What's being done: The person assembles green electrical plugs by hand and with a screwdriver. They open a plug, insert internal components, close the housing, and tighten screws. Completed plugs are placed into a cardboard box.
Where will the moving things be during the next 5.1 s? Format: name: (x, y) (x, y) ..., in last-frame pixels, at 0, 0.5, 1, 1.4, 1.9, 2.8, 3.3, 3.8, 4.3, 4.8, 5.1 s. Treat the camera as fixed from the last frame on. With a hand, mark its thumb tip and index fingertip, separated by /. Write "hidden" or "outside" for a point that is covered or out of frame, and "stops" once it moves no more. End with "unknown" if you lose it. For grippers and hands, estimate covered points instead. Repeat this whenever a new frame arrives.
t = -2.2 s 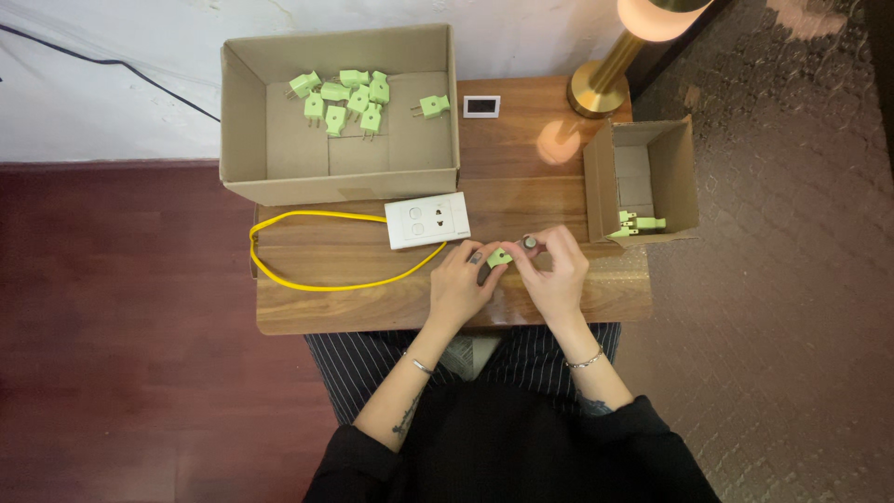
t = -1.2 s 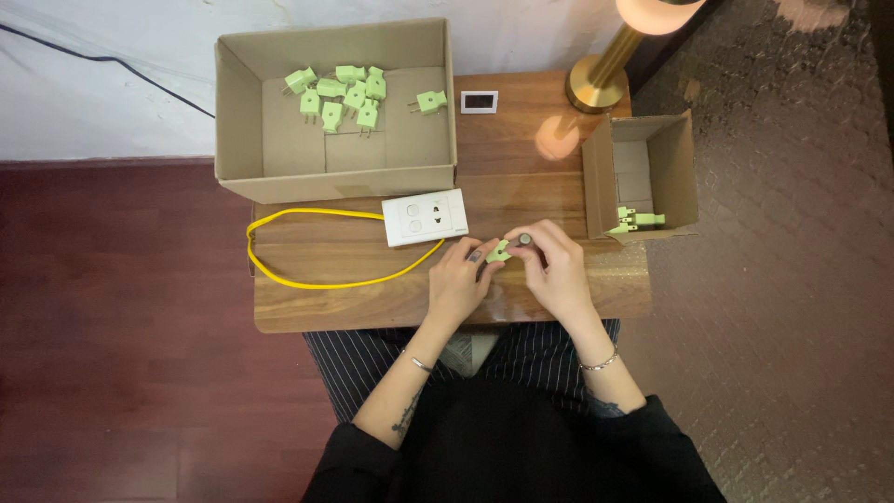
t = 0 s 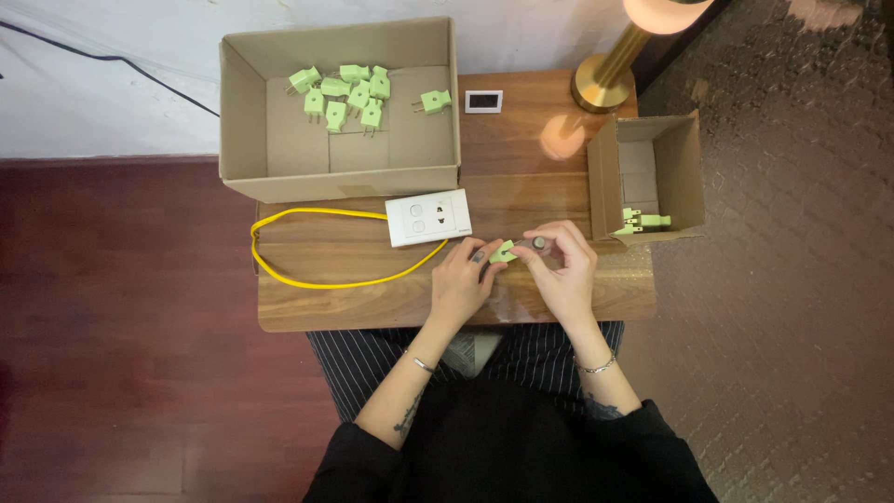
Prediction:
right hand: (511, 245)/(525, 237) (507, 246)/(518, 235) (519, 246)/(510, 221) (510, 245)/(520, 235) (510, 250)/(521, 224) (534, 236)/(520, 227) (520, 236)/(524, 223) (519, 237)/(525, 226) (516, 243)/(515, 226) (510, 249)/(527, 236) (525, 243)/(515, 232)

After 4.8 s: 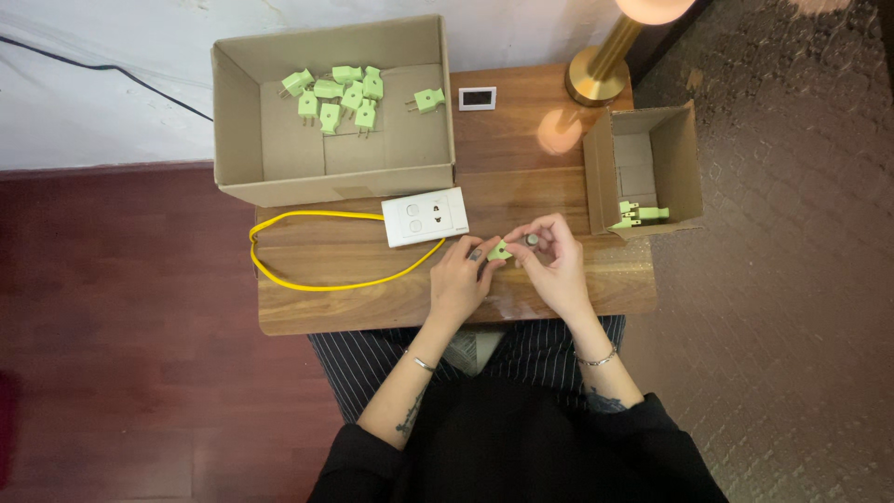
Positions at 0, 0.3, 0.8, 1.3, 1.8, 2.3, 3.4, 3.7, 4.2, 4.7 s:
right hand: (507, 245)/(523, 232) (521, 239)/(511, 228) (506, 253)/(516, 242) (513, 244)/(503, 225) (514, 239)/(506, 233) (504, 246)/(513, 221) (504, 246)/(520, 237) (516, 243)/(510, 229) (500, 258)/(515, 224) (505, 253)/(508, 240)

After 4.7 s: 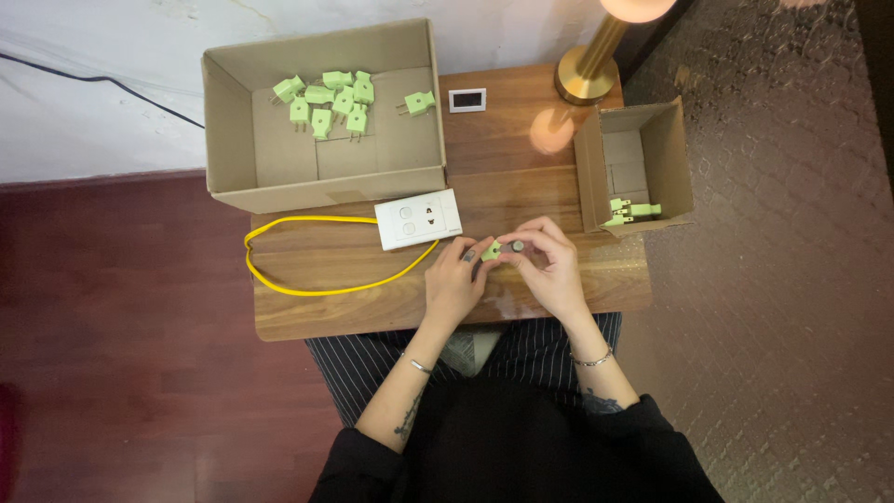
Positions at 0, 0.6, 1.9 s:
clear-handled screwdriver: (510, 247) (511, 242) (564, 234)
right hand: (497, 253)/(500, 240) (496, 255)/(507, 221) (568, 252)/(579, 248)

